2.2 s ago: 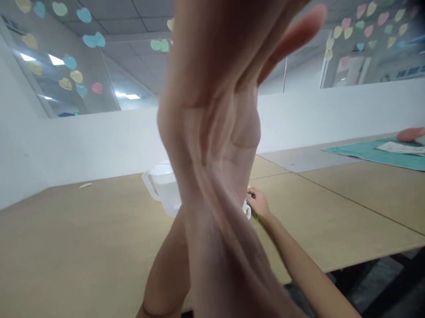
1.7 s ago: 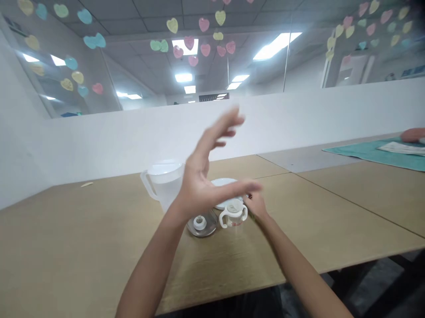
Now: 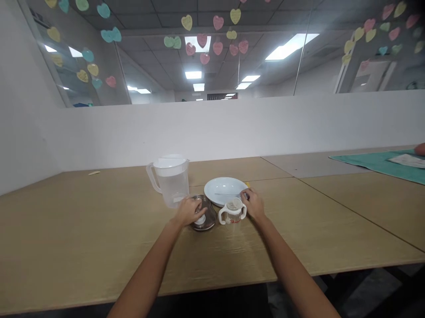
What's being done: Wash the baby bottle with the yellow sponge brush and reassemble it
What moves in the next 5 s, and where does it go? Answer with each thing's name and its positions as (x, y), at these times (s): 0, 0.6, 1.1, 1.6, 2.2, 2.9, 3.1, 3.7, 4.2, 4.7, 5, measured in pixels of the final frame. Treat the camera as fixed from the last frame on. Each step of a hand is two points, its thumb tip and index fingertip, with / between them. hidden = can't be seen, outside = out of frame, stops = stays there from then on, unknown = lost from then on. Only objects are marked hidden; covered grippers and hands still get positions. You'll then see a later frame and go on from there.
clear baby bottle with white handles: (232, 213) (231, 213) (223, 202) (227, 205) (233, 204) (230, 205) (230, 206) (228, 207) (226, 208) (228, 209) (231, 209)
white screw collar ring: (200, 219) (200, 213) (224, 192) (228, 198) (243, 197) (234, 202) (232, 203) (230, 200) (227, 201) (229, 202) (232, 202)
clear silicone nipple: hidden hidden hidden (224, 203) (244, 195) (233, 202) (232, 203) (230, 200) (227, 200) (230, 201) (232, 201)
left hand: (205, 207)/(200, 209) (202, 203)/(203, 203) (219, 191)/(222, 189) (215, 202)/(217, 211) (235, 213)/(233, 194) (229, 214)/(229, 194) (228, 213)/(229, 195) (226, 212)/(227, 193) (225, 211)/(226, 193) (227, 210)/(227, 196) (229, 209)/(231, 197)
right hand: (242, 194)/(240, 195) (242, 203)/(237, 202) (218, 196)/(219, 179) (219, 197)/(218, 191) (234, 193)/(238, 191) (228, 202)/(230, 197) (226, 201)/(228, 199) (229, 199)/(228, 191) (234, 199)/(225, 196) (240, 200)/(239, 189) (242, 200)/(238, 195)

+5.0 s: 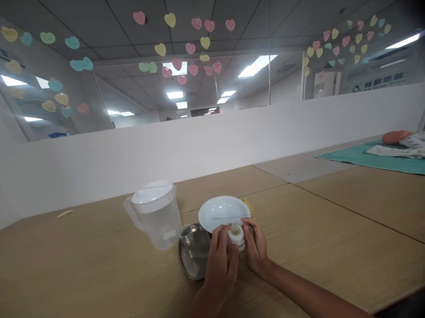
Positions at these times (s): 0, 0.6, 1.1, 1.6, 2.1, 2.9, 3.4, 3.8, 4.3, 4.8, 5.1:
clear dome bottle cap: (186, 236) (186, 236) (186, 236) (186, 236) (186, 236) (186, 236) (193, 226) (198, 217) (223, 221) (230, 227) (232, 231)
left hand: (235, 246)/(234, 228) (237, 244)/(230, 226) (230, 240)/(225, 224) (233, 243)/(227, 223) (229, 241)/(228, 224) (241, 245)/(235, 229) (197, 229)/(199, 219) (202, 221)/(195, 214) (218, 230)/(215, 214) (227, 237)/(222, 217) (229, 238)/(227, 219)
right hand: (247, 229)/(242, 222) (245, 228)/(233, 226) (244, 225)/(237, 227) (245, 226)/(240, 232) (247, 223)/(243, 233) (246, 224)/(240, 231) (247, 225)/(242, 233) (246, 225)/(241, 233) (245, 225)/(240, 232) (242, 227)/(238, 234) (245, 228)/(238, 225)

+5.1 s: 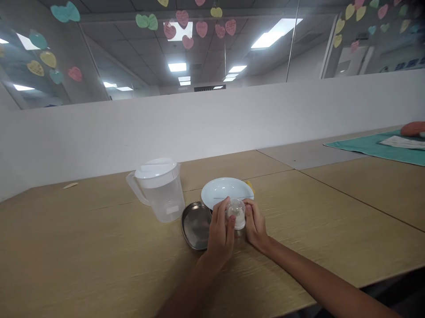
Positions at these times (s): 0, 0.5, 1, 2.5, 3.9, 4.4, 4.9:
white screw collar ring: (238, 219) (237, 219) (235, 219) (237, 216) (234, 214) (234, 212) (247, 197)
clear dome bottle cap: (236, 210) (236, 210) (235, 211) (249, 192) hidden hidden hidden
clear silicone nipple: (236, 211) (237, 211) (235, 212) (235, 208) (234, 208) (233, 206) (248, 195)
left hand: (232, 216)/(230, 199) (231, 217)/(228, 200) (237, 223)/(225, 198) (244, 232)/(234, 204) (241, 229)/(227, 199) (240, 229)/(228, 199) (244, 231)/(233, 202)
right hand: (248, 208)/(240, 205) (245, 215)/(239, 201) (246, 215)/(241, 202) (244, 198)/(246, 185) (246, 198)/(243, 184) (247, 209)/(242, 191) (241, 203)/(246, 190)

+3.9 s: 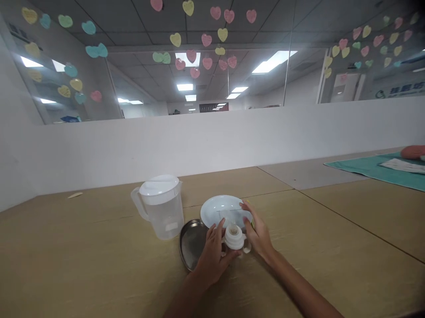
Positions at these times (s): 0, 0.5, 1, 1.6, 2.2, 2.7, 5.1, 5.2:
white screw collar ring: (233, 235) (233, 233) (245, 219) (251, 188) (239, 199) (229, 201) (221, 218) (221, 218)
translucent lidded pitcher: (163, 207) (163, 207) (163, 207) (163, 207) (163, 207) (163, 207) (169, 204) (175, 202)
clear silicone nipple: (233, 229) (232, 227) (246, 217) (260, 188) (245, 196) (234, 200) hidden hidden
left hand: (239, 253)/(226, 220) (239, 252)/(227, 220) (242, 254)/(232, 223) (228, 201)/(231, 199) (214, 207)/(212, 211) (227, 214)/(227, 201) (154, 183)/(147, 177) (168, 181)/(156, 173)
right hand: (244, 220)/(242, 204) (245, 231)/(240, 212) (240, 225)/(244, 212) (251, 190)/(257, 185) (238, 199)/(240, 196) (231, 204)/(229, 196) (236, 212)/(239, 215) (237, 211)/(239, 215)

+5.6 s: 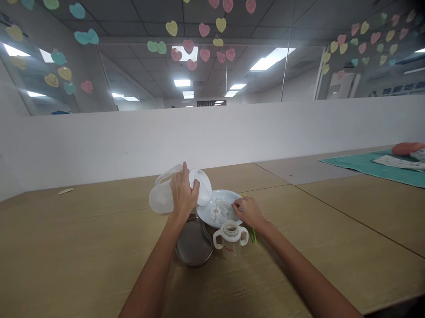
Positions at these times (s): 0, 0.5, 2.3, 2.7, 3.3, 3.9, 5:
translucent lidded pitcher: (177, 191) (175, 188) (158, 201) stops
yellow sponge brush with green handle: (252, 230) (252, 230) (252, 230) (252, 230) (253, 215) (248, 181) (228, 191)
bottle straw with white weight: hidden hidden hidden hidden hidden (218, 186) (199, 172)
left hand: (194, 180)/(185, 162) (196, 180)/(188, 162) (137, 178)/(134, 175) (133, 177)/(120, 179) (221, 204)/(216, 214) (215, 196)/(216, 192) (198, 171)/(202, 174)
right hand: (233, 204)/(236, 209) (233, 204)/(236, 210) (238, 205)/(237, 206) (241, 200)/(239, 202) (248, 217)/(251, 220) (252, 190)/(247, 187) (239, 200)/(227, 192)

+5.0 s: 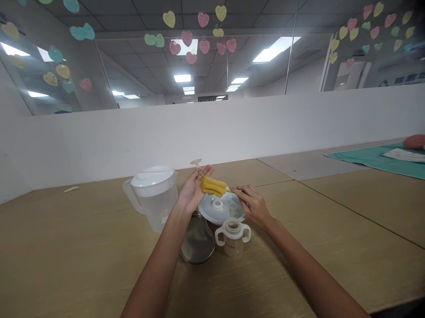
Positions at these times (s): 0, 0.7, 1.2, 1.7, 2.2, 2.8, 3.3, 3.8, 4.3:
white screw collar ring: (217, 205) (217, 205) (215, 202) (215, 193) (211, 176) (208, 186) (188, 213) (190, 230) (220, 198)
yellow sponge brush with green handle: (228, 190) (235, 191) (234, 190) (238, 185) (237, 185) (233, 189) (235, 188) (236, 187) (238, 185)
bottle straw with white weight: (198, 170) (198, 210) (198, 230) stops
right hand: (241, 197)/(228, 189) (246, 198)/(237, 192) (246, 196)/(238, 191) (249, 189)/(244, 184) (250, 191)/(244, 185) (247, 192)/(240, 187) (248, 191)/(241, 186) (249, 191)/(242, 186) (248, 190)/(245, 188)

